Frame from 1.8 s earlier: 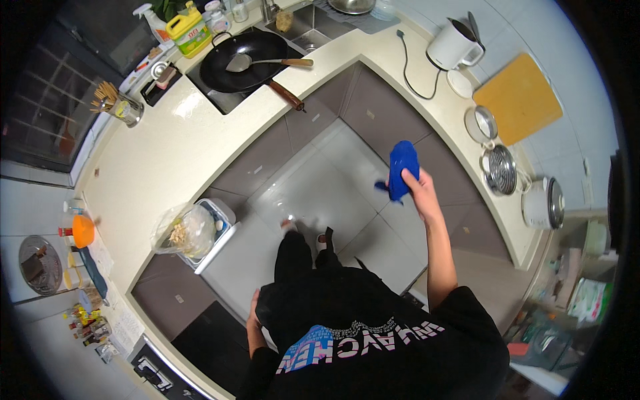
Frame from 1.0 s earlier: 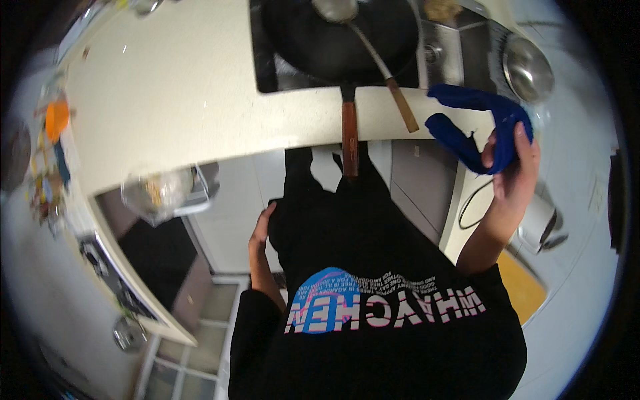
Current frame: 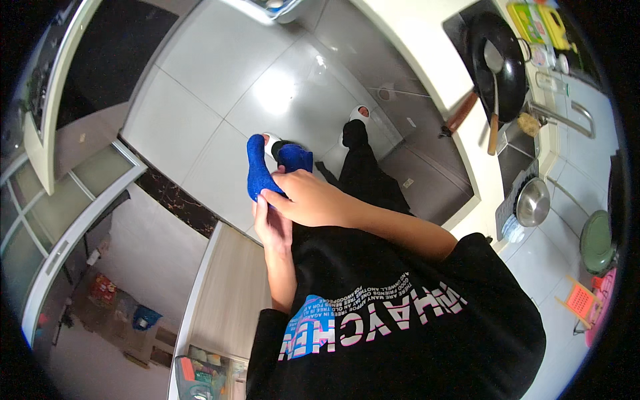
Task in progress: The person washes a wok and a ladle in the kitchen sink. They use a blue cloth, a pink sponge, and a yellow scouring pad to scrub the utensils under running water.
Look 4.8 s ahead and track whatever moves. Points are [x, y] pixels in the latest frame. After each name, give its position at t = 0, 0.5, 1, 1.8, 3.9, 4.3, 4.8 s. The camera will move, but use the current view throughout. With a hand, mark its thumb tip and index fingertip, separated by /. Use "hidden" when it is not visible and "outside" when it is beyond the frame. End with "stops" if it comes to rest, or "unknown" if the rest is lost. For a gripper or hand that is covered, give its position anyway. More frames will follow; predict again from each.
blue cloth: [264, 172] [241, 243] [252, 238] [271, 228] [120, 131] [125, 137] [255, 129]
clear plastic lid: hidden hidden [331, 73] [315, 72] hidden hidden hidden
left hand: [250, 195]/[268, 173] [242, 249]/[246, 249] [286, 231]/[292, 237] [278, 235]/[286, 238] [112, 134]/[121, 138] [119, 132]/[128, 137] [252, 134]/[253, 142]
right hand: [267, 196]/[281, 197] [308, 113]/[324, 112] [317, 77]/[341, 79] [317, 78]/[322, 77] [154, 135]/[179, 153] [188, 224]/[188, 235] [347, 257]/[353, 250]

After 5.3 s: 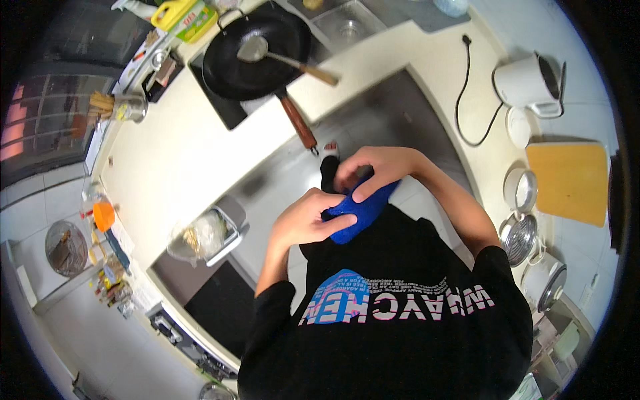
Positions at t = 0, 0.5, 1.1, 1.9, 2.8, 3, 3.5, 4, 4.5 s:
blue cloth: [358, 211] [275, 20] outside stops
left hand: [353, 219]/[348, 217] [215, 37]/[215, 36] [204, 71]/[220, 65] [310, 222]/[322, 219] [283, 201]/[299, 200] [311, 168]/[317, 166] [401, 163]/[400, 167] [387, 154]/[393, 168] [390, 158]/[388, 150]
right hand: [359, 200]/[350, 188] outside [364, 17]/[369, 9] [415, 170]/[408, 160] [373, 148]/[369, 131] [365, 143]/[364, 130] [384, 169]/[381, 153] [426, 198]/[432, 192] [436, 218]/[402, 207]

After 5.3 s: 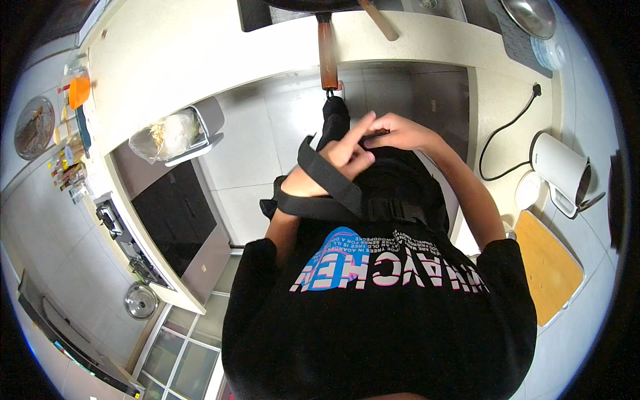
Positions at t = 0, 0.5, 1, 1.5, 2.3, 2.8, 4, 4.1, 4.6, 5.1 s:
left hand: [368, 160]/[375, 116] [293, 177]/[286, 177] [308, 248]/[303, 246] [348, 225]/[341, 224] [285, 195]/[300, 196] [266, 147]/[278, 149] [324, 54]/[313, 53] [325, 51]/[317, 49] outside outside
right hand: [368, 145]/[368, 144] [407, 136]/[413, 128] [435, 227]/[446, 222] [402, 248]/[396, 225] [309, 180]/[297, 152] [435, 1]/[433, 3] outside outside unknown

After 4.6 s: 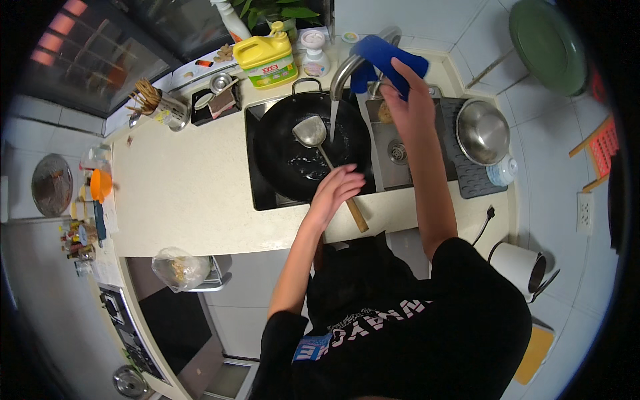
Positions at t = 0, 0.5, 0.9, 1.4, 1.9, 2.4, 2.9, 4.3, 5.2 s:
blue cloth: [388, 60] [323, 168] [315, 135] [300, 130] [293, 131] [296, 130] [311, 142] [318, 139] [301, 136]
left hand: [339, 169]/[355, 167] [259, 160]/[273, 139] [260, 145]/[273, 133] [269, 127]/[288, 114] [246, 115]/[263, 103] [255, 119]/[274, 108] [259, 125]/[266, 115] [270, 134]/[271, 135] [289, 133]/[287, 132]
right hand: [390, 67]/[391, 69] [359, 164]/[360, 155] [355, 114]/[357, 116] [337, 128]/[338, 126] [326, 135]/[321, 137] [327, 134]/[320, 134] [344, 147]/[348, 152] [357, 131]/[356, 127] [309, 138]/[314, 130]

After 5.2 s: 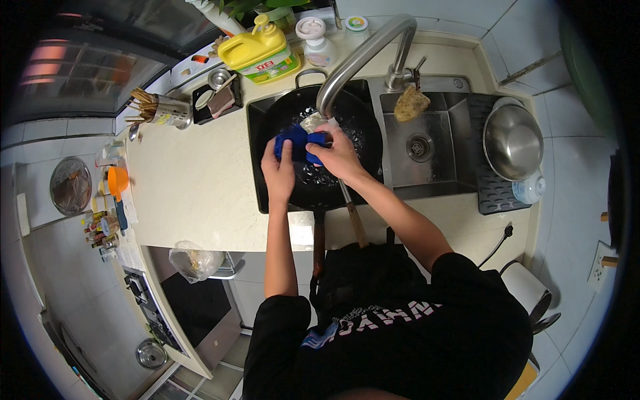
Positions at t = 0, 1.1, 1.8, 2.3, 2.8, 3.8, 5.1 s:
blue cloth: [301, 143] [222, 142] [250, 139] [291, 116] [300, 122] [322, 151] [319, 147]
left hand: [286, 142]/[286, 139] [185, 137]/[192, 132] [212, 150]/[205, 145] [282, 134]/[272, 123] [285, 126]/[277, 116] [325, 166]/[328, 142] [318, 162]/[314, 148]
right hand: [310, 145]/[317, 133] [395, 104]/[396, 94] [278, 141]/[273, 127] [276, 138]/[263, 119] [294, 151]/[289, 130] [337, 153]/[332, 146] [331, 150]/[324, 144]

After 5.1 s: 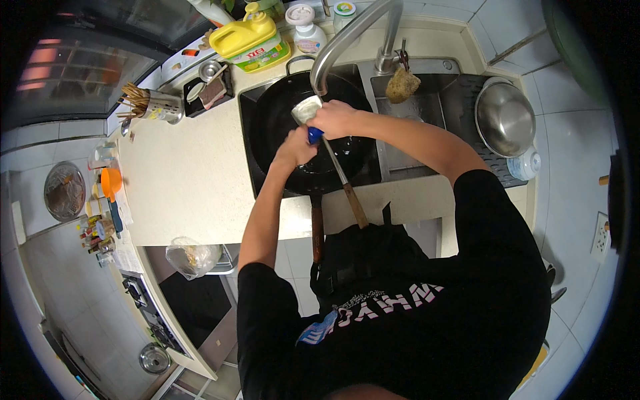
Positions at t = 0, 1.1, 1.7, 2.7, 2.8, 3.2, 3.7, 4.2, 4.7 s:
blue cloth: [314, 134] [305, 132] [279, 159] [349, 34] [388, 32] [378, 46] [387, 32] stops
metal spatula with wooden handle: [334, 160] [334, 160] [334, 160] [334, 160] [334, 160] [334, 160] [333, 155] [341, 161] [312, 187]
left hand: [315, 146]/[310, 132] [273, 127]/[274, 116] [288, 145]/[269, 160] outside outside [386, 9]/outside [311, 217]/[299, 222] [331, 231]/[323, 225] [329, 194]/[334, 199]
right hand: [328, 132]/[320, 127] [314, 129]/[313, 120] [289, 164]/[293, 139] [416, 81]/[405, 76] [413, 78]/[408, 74] [417, 50]/[421, 51] [343, 201]/[356, 203] [374, 191]/[381, 196] [328, 207]/[347, 215]

